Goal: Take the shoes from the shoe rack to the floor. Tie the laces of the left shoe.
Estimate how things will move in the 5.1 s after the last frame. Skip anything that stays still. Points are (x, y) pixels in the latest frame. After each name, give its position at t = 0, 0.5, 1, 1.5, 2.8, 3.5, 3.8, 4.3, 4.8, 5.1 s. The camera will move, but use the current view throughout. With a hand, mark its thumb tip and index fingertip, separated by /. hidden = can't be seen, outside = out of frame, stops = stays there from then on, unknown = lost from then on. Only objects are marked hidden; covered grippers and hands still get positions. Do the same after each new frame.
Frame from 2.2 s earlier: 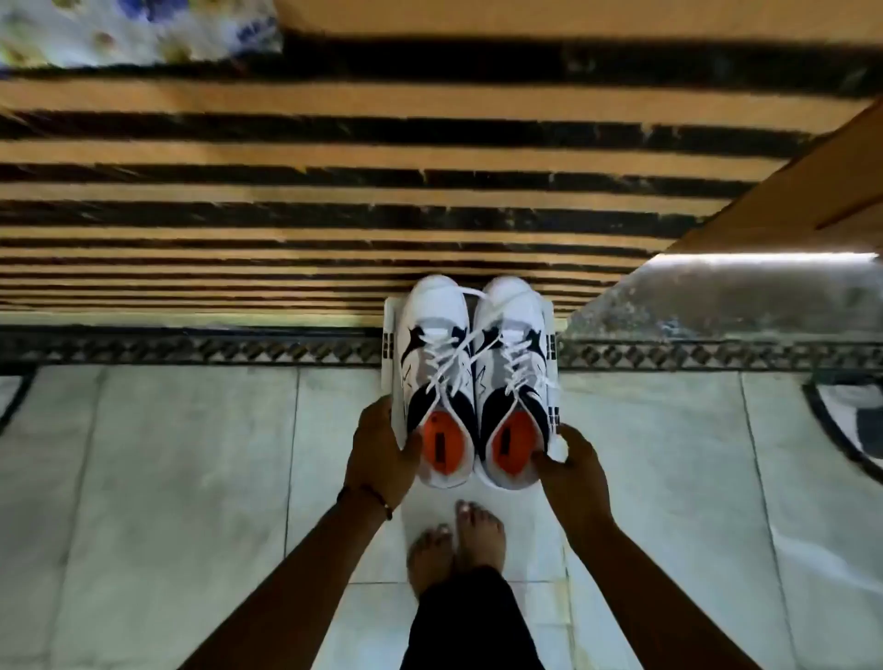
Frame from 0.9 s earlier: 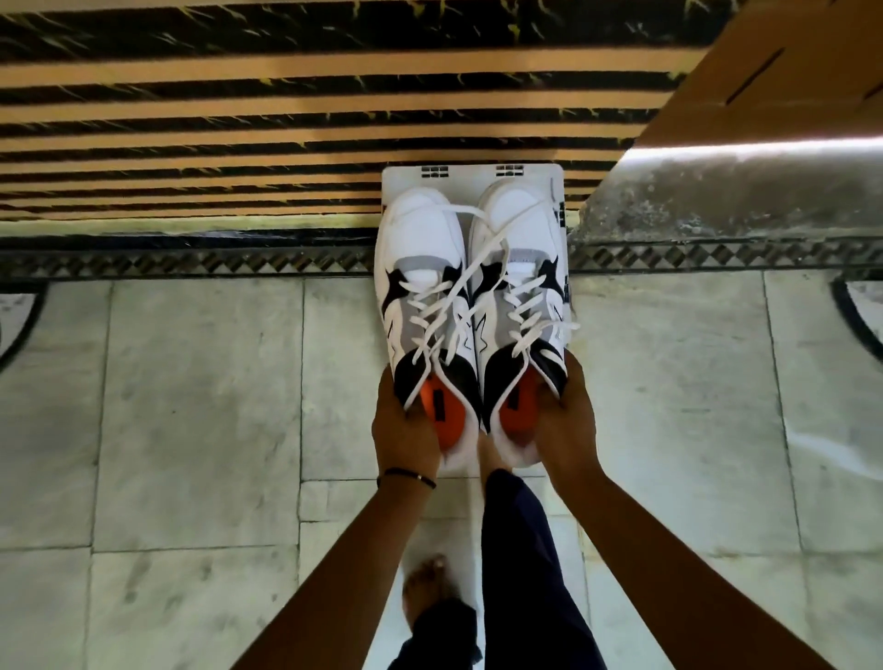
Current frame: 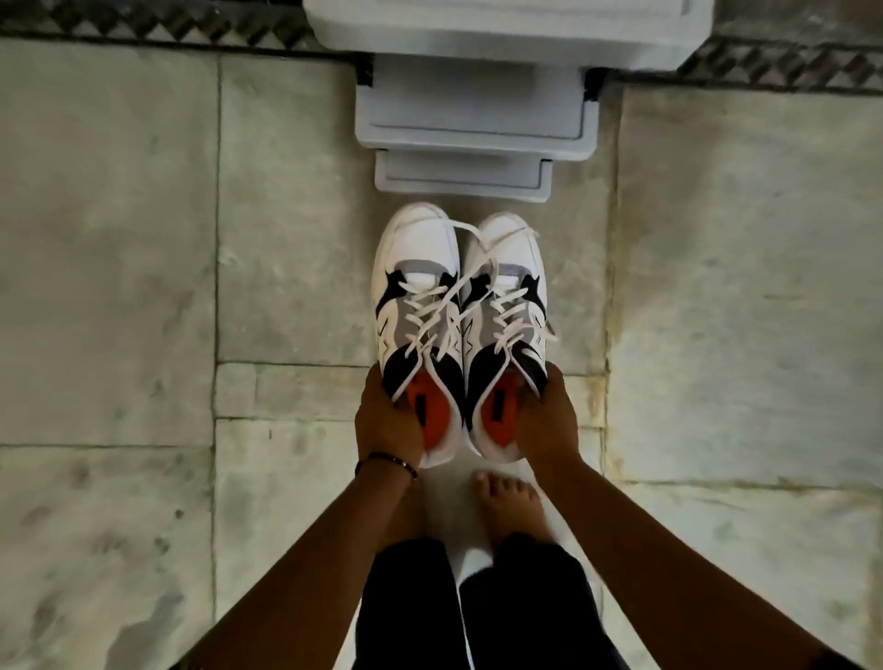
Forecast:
white and black sneaker with orange insole: (419, 332) (427, 297) (427, 314) (424, 327) (421, 333) (421, 337) (421, 334) (423, 321) (425, 313) (429, 321)
white and black sneaker with orange insole: (505, 336) (504, 306) stops
left hand: (401, 383)/(393, 358) (434, 316)/(403, 279) (432, 313)/(431, 287) (412, 261)/(425, 270) (409, 258)/(427, 254) (425, 301)/(428, 291) (415, 255)/(408, 287) (356, 226)/(367, 246) (397, 269)/(403, 247) (419, 277)/(427, 275)
right hand: (522, 381)/(524, 357) (485, 329)/(486, 275) (474, 315)/(460, 294) (414, 301)/(423, 289) (408, 277)/(404, 278) (419, 266)/(411, 262) (422, 264)/(413, 252) (469, 242)/(472, 244) (433, 287)/(435, 273) (436, 285)/(437, 291)

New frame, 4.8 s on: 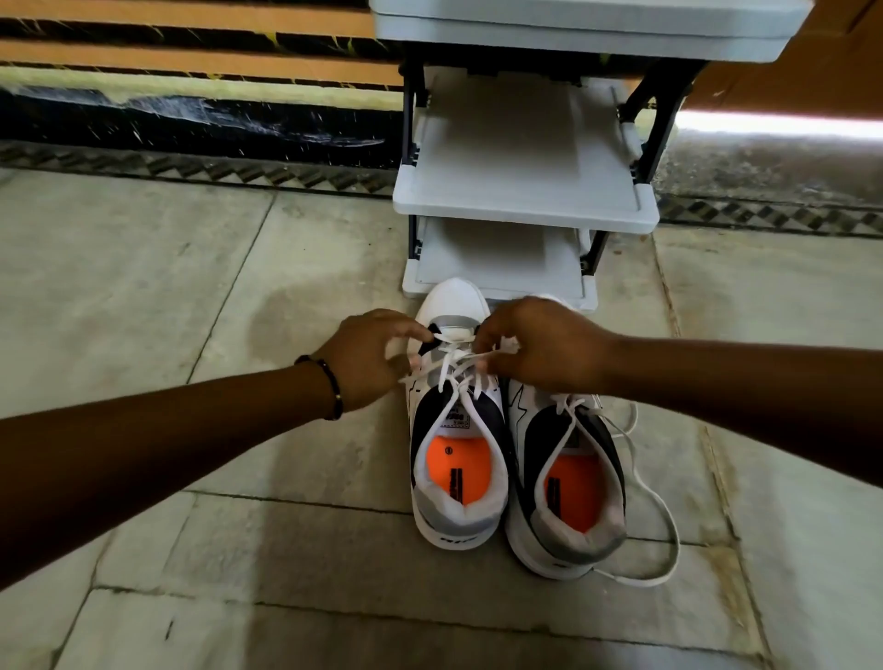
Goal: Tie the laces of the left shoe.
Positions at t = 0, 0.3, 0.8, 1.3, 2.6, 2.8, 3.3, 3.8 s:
left hand: (422, 349)/(432, 327) (453, 350)/(462, 357) (405, 376)/(408, 374) (359, 358)/(390, 365) (433, 356)/(459, 334) (434, 354)/(462, 334) (460, 377)/(443, 351) (467, 360)/(448, 355)
right hand: (472, 363)/(473, 353) (476, 364)/(477, 373) (505, 369)/(484, 370) (511, 389)/(499, 377) (468, 342)/(446, 338) (465, 357)/(437, 343) (463, 360)/(460, 341) (463, 384)/(437, 350)

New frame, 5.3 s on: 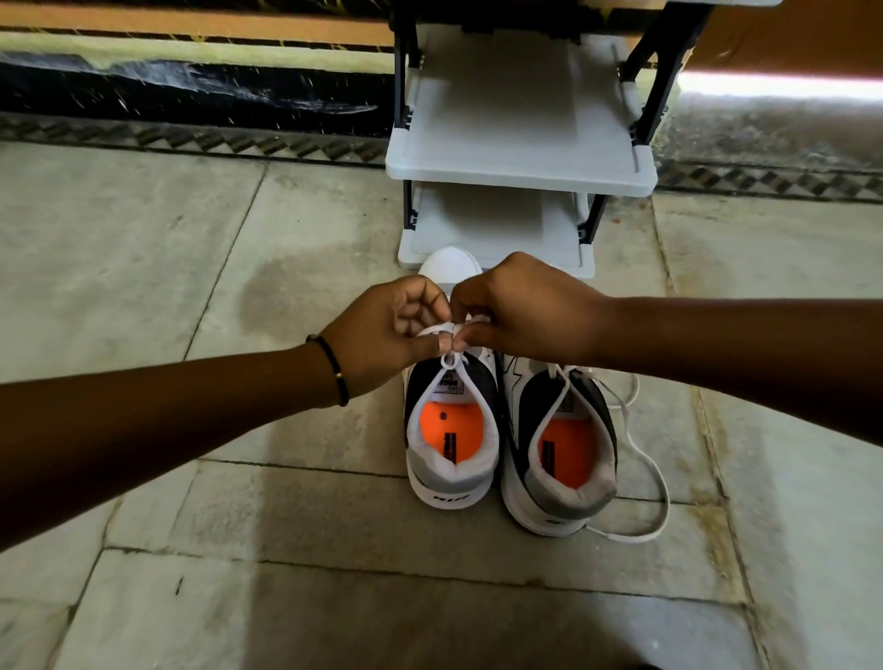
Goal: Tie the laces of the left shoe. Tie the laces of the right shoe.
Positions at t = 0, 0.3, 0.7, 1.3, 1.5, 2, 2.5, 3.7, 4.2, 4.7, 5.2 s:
white and black sneaker with orange insole: (450, 380) (448, 379) (449, 380) (447, 380) (448, 379) (447, 378) (464, 398) stops
white and black sneaker with orange insole: (555, 402) (555, 402) (555, 402) (555, 402) (555, 402) (555, 402) (555, 402) (566, 403) (573, 407) stops
left hand: (456, 344)/(452, 323) (430, 301)/(452, 313) (446, 320)/(465, 314) (434, 309)/(433, 312) (404, 310)/(405, 313) (379, 323)/(375, 331) (522, 404)/(506, 330) (566, 361)/(567, 366) (591, 281)/(612, 303) (584, 350)/(597, 360) (575, 303)/(597, 332)
right hand: (451, 336)/(452, 324) (452, 336)/(479, 327) (447, 320)/(466, 306) (464, 325)/(482, 319) (495, 354)/(515, 349) (513, 375)/(536, 385) (585, 392)/(626, 394) (578, 362)/(568, 360) (573, 331)/(558, 346) (586, 336)/(581, 333) (597, 328)/(618, 321)

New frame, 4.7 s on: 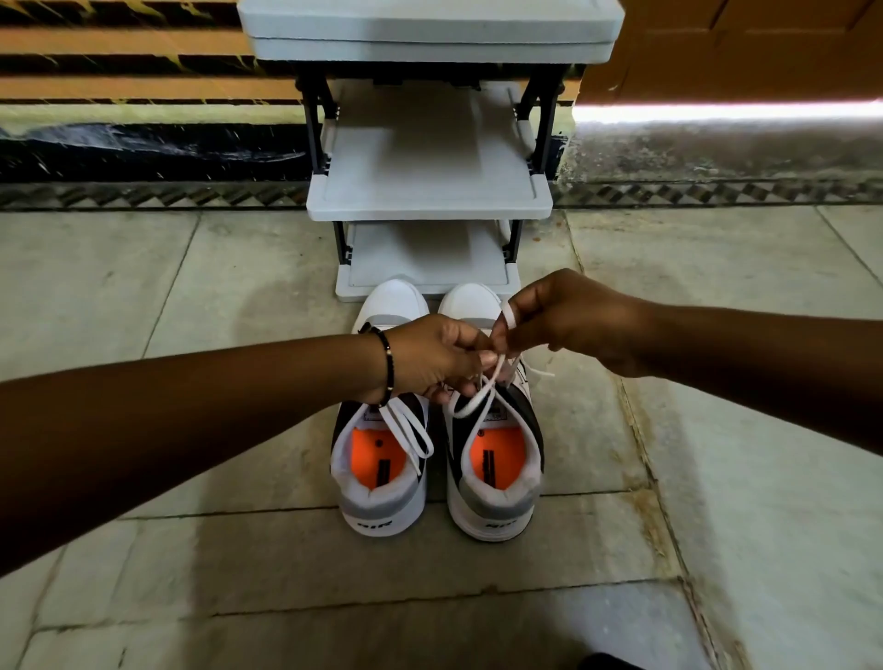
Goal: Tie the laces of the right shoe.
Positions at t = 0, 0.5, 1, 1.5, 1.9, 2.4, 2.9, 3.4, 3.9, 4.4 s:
left hand: (498, 360)/(509, 368) (484, 319)/(506, 342) (464, 314)/(462, 265) (403, 260)/(420, 276) (397, 318)/(361, 321) (480, 365)/(490, 356) (441, 360)/(469, 364) (437, 361)/(462, 368) (484, 320)/(493, 351) (492, 349)/(513, 341)
right hand: (496, 347)/(494, 345) (506, 338)/(522, 330) (505, 338)/(521, 330) (545, 324)/(552, 346) (569, 337)/(557, 299) (503, 383)/(517, 389) (533, 385)/(549, 393) (534, 388)/(565, 397) (500, 316)/(491, 329) (498, 337)/(482, 333)

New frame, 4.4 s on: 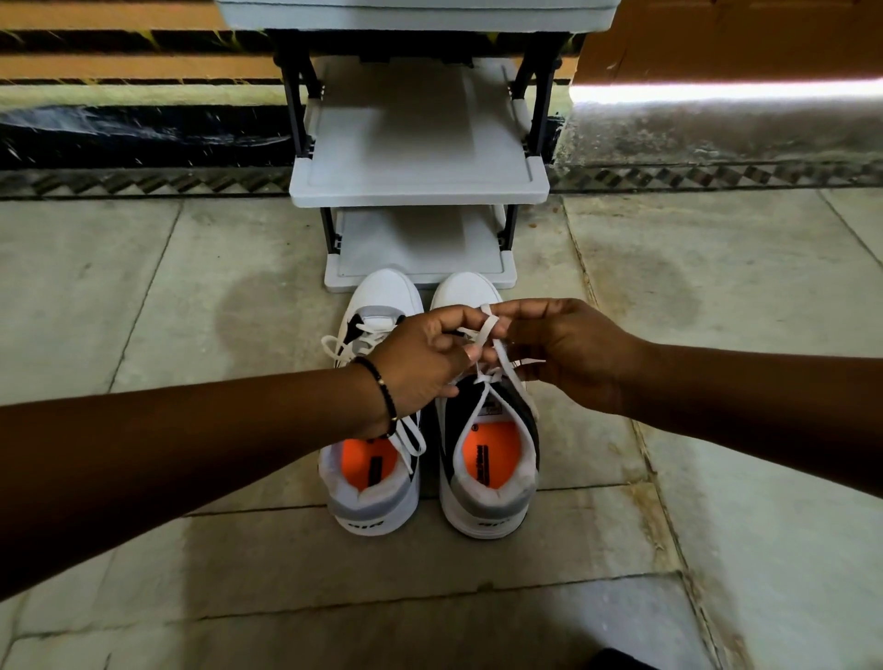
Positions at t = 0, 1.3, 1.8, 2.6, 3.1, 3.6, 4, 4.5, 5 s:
white and black sneaker with orange insole: (373, 421) (373, 421) (373, 421) (373, 421) (373, 421) (373, 421) (373, 421) (373, 421) (371, 385)
white and black sneaker with orange insole: (483, 406) (484, 407) (483, 407) (484, 406) (485, 406) (485, 405) (493, 404) (485, 406) (473, 390)
left hand: (486, 342)/(508, 334) (493, 346)/(473, 345) (476, 330)/(468, 339) (494, 362)/(497, 330) (489, 350)/(492, 326) (482, 335)/(491, 342) (458, 322)/(461, 327) (415, 360)/(418, 325) (384, 363)/(387, 364)
right hand: (493, 329)/(476, 325) (495, 376)/(476, 348) (489, 342)/(477, 342) (499, 352)/(485, 352) (486, 360)/(497, 347) (531, 349)/(549, 354) (580, 372)/(591, 380) (542, 402)/(579, 403) (471, 424)/(477, 350)

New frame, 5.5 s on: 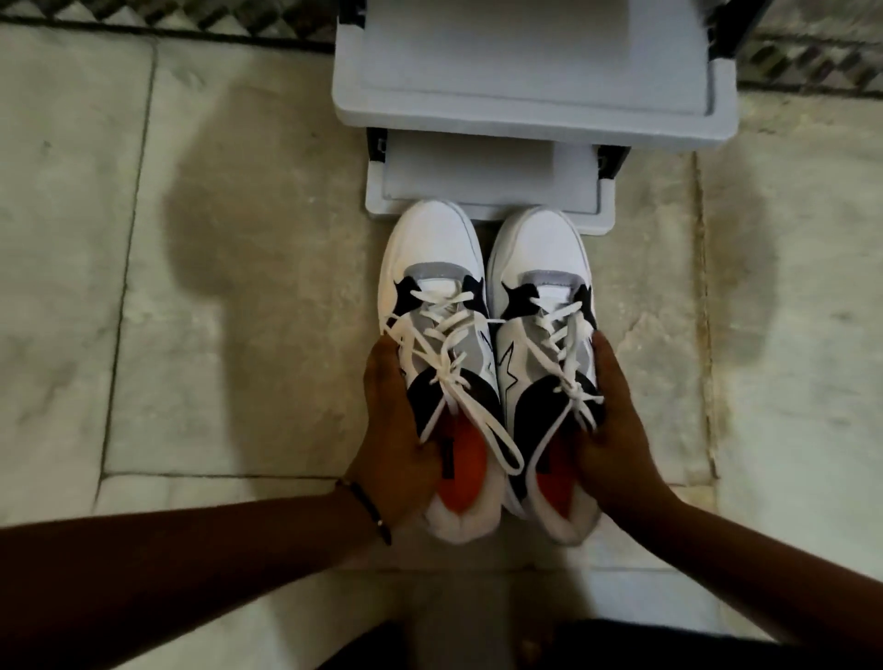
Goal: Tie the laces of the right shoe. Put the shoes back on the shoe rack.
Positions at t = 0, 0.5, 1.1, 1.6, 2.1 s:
left hand: (446, 415)/(397, 336) (436, 394)/(404, 346) unknown
right hand: (542, 409)/(590, 334) (584, 416)/(602, 337) unknown

